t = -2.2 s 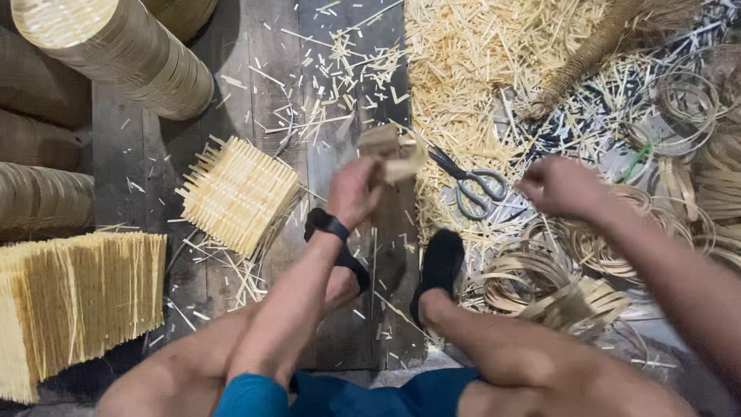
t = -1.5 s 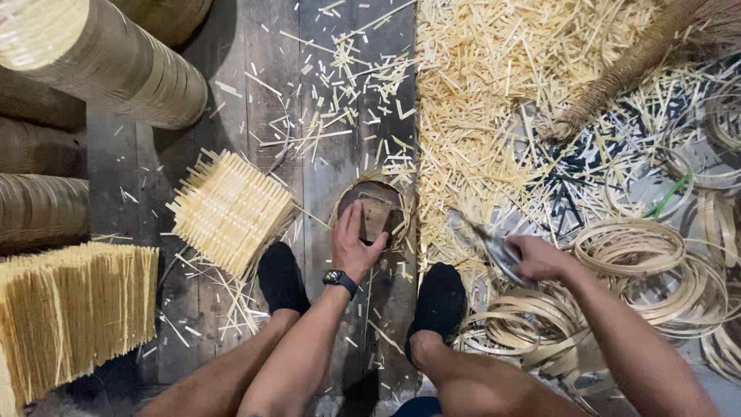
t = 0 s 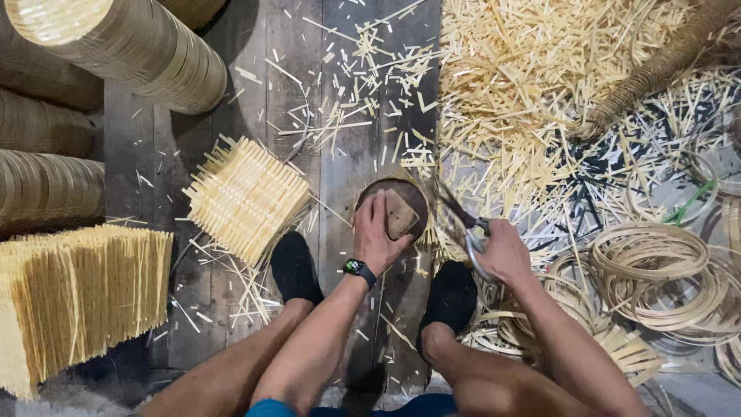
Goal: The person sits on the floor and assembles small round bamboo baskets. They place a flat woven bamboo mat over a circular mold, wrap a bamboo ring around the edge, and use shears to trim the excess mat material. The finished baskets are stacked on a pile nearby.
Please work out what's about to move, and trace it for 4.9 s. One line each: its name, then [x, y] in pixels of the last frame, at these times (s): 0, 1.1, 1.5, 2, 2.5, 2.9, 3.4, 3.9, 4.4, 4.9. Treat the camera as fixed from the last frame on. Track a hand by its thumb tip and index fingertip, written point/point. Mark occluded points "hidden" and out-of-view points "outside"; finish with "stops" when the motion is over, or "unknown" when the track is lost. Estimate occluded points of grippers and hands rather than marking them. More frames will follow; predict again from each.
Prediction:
large metal shears: [470, 225] [459, 209] [459, 207] [450, 204] [448, 203] [444, 202] [453, 206] [449, 206] [495, 194] [490, 194]
round wooden mold with block handle: [394, 212] [397, 213] [398, 215] [394, 213] [400, 217] [394, 221] [393, 217] [393, 220] [387, 224] [399, 235]
small round woven bamboo basket: [393, 207] [394, 216] [395, 216] [393, 213] [398, 217] [393, 220] [392, 218] [392, 220] [387, 224] [399, 234]
left hand: [406, 238]/[379, 188] [399, 241]/[387, 189] [393, 244]/[397, 195] [411, 237]/[382, 190] [395, 248]/[402, 196] [383, 253]/[406, 197] [385, 242]/[393, 195] [379, 244]/[407, 206] [375, 197]/[364, 180] [390, 200]/[385, 196]
right hand: [458, 237]/[487, 230] [472, 215]/[483, 207] [468, 218]/[484, 211] [463, 222]/[488, 205] [468, 215]/[484, 211] [469, 210]/[475, 205] [471, 216]/[481, 213] [459, 220]/[480, 205] [489, 217]/[523, 209] [427, 216]/[430, 219]

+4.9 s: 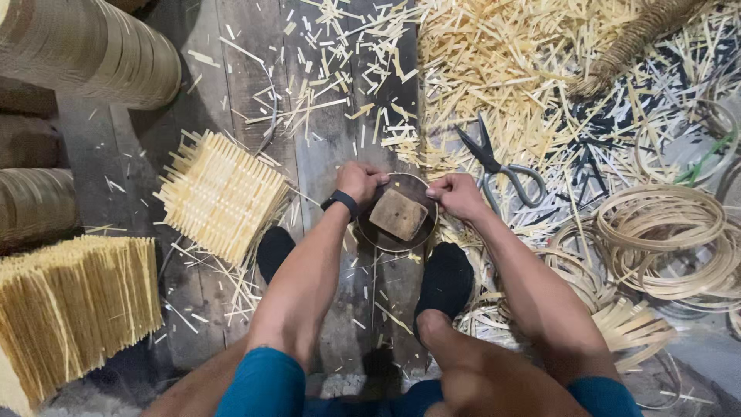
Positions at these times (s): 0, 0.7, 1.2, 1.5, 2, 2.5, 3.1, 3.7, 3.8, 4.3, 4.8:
round wooden mold with block handle: [397, 213] [399, 209] [399, 198] [406, 207] [413, 212] [497, 200] [492, 202] [494, 202] [495, 202] [496, 205] [391, 200]
small round woven bamboo basket: [397, 212] [399, 209] [398, 200] [392, 208] [398, 205] [371, 207] [90, 4] outside outside outside hidden
left hand: [385, 178]/[380, 173] [363, 205]/[358, 204] [385, 224]/[388, 224] [373, 225]/[370, 210] [378, 194]/[381, 186] [349, 182]/[338, 174] [138, 92]/[143, 82] outside outside outside [348, 188]/[349, 183]
right hand: [426, 191]/[429, 194] [433, 213]/[437, 220] [425, 221]/[426, 225] [438, 208]/[452, 186] [406, 221]/[430, 197] [484, 207]/[523, 180] [478, 205]/[515, 177] [481, 205]/[519, 177] [481, 207]/[519, 179] [492, 205]/[537, 178] [413, 194]/[415, 190]

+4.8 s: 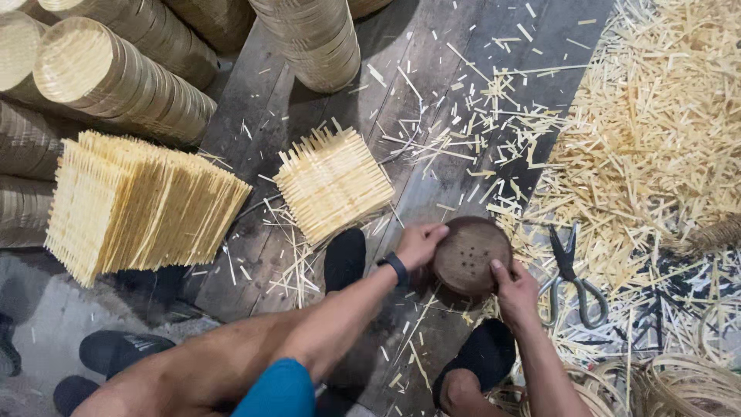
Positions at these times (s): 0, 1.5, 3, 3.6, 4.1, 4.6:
woven bamboo mat: [333, 182] [471, 261] [480, 251] stops
thin bamboo ring: hidden hidden [586, 261] [559, 248] [522, 274] [511, 330]
left hand: [443, 228]/[441, 224] [430, 245]/[422, 233] [514, 229]/[531, 238] [495, 205]/[505, 215] [542, 233]/[535, 265] [512, 228]/[506, 282]
right hand: [497, 262]/[495, 259] [504, 281]/[511, 280] [650, 303]/[633, 300] [555, 317]/[521, 285] [526, 289]/[528, 274] [519, 278]/[524, 266]

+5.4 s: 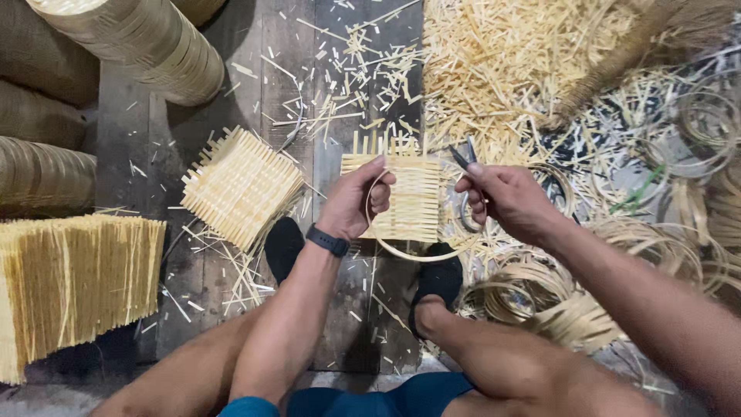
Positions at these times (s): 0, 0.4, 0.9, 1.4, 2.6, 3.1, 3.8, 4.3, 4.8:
woven bamboo mat: [395, 197] [395, 197] [395, 197] [395, 197] [390, 197] [390, 196] [377, 196] [374, 196] [390, 173]
thin bamboo ring: [421, 205] [406, 215] [383, 202] [387, 200] [389, 202] [388, 202] [378, 204] [375, 201] [390, 175]
left hand: [375, 160]/[386, 180] [367, 165]/[364, 189] [347, 192]/[342, 187] [353, 192]/[346, 189] [370, 170]/[366, 164] [383, 162]/[383, 161] [378, 163]/[373, 162] [349, 180]/[351, 187] [372, 169]/[361, 150]
right hand: [474, 168]/[461, 193] [450, 153]/[463, 180] [420, 194]/[424, 191] [424, 196]/[429, 192] [400, 218]/[401, 235] [379, 236]/[379, 254] [394, 158]/[390, 163] [358, 154]/[377, 163] [517, 146]/[531, 137]

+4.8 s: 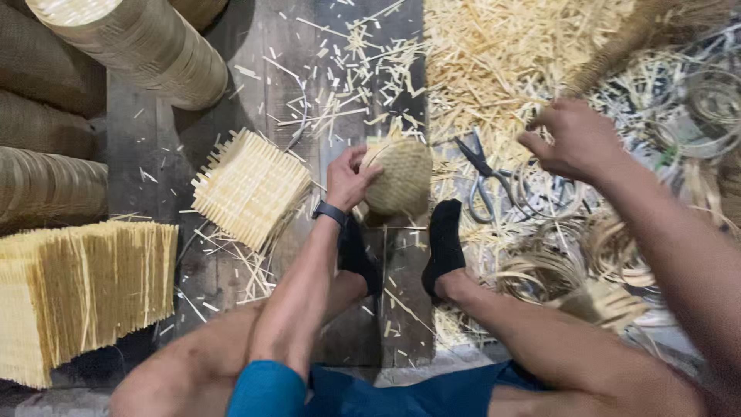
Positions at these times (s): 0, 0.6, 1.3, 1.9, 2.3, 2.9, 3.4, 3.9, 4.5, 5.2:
large metal shears: [486, 171] [484, 183] [483, 207] [451, 188] [448, 189] [447, 198] [447, 193] [452, 196] [437, 190] [446, 193]
woven bamboo mat: [397, 175] [392, 197] [397, 199] [392, 191] [392, 193] [396, 199] [392, 198] [391, 198] [397, 198] [397, 198]
left hand: [379, 172]/[368, 153] [401, 228]/[374, 186] [382, 224]/[399, 182] [397, 213]/[390, 173] [384, 207]/[399, 177] [415, 212]/[386, 177] [407, 219]/[397, 176] [410, 215]/[382, 173] [408, 220]/[387, 174] [396, 225]/[406, 176]
right hand: [524, 142]/[539, 132] [485, 216]/[509, 197] [471, 223]/[492, 223] [457, 203]/[475, 195] [458, 203]/[476, 193] [454, 208]/[474, 200] [465, 201]/[475, 200] [461, 204]/[480, 199] [455, 201]/[471, 197] [460, 204]/[476, 191]

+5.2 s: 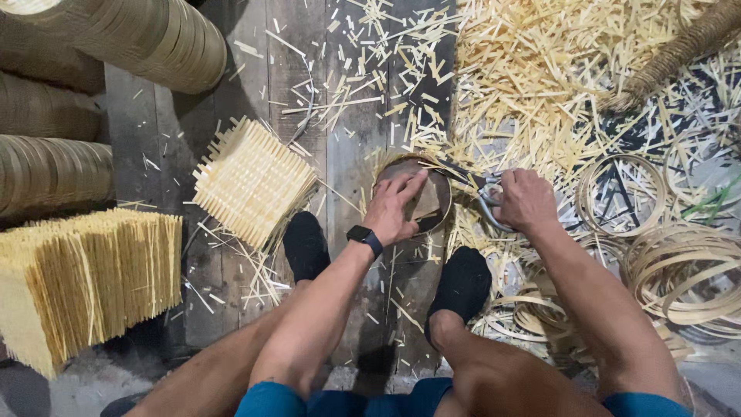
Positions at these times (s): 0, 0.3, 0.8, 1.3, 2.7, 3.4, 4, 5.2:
large metal shears: [474, 182] [477, 187] [475, 185] [471, 182] [536, 171] stops
round wooden mold with block handle: [416, 196] [411, 195] [412, 196] [418, 198] [415, 220] [422, 210] [417, 212] [420, 223]
woven bamboo mat: [413, 195] [409, 193] [410, 195] [417, 198] [417, 220] [425, 210] [421, 211] [423, 223]
left hand: [411, 227]/[424, 172] [424, 223]/[410, 173] [418, 227]/[423, 178] [418, 231]/[422, 172] [402, 183]/[400, 180] [427, 161]/[421, 159] [422, 168]/[417, 170] [391, 239]/[395, 234]
right hand: [489, 199]/[509, 185] [486, 205]/[510, 201] [485, 199]/[507, 186] [488, 201]/[510, 185] [445, 199]/[450, 197] outside outside [458, 234]/[462, 239]

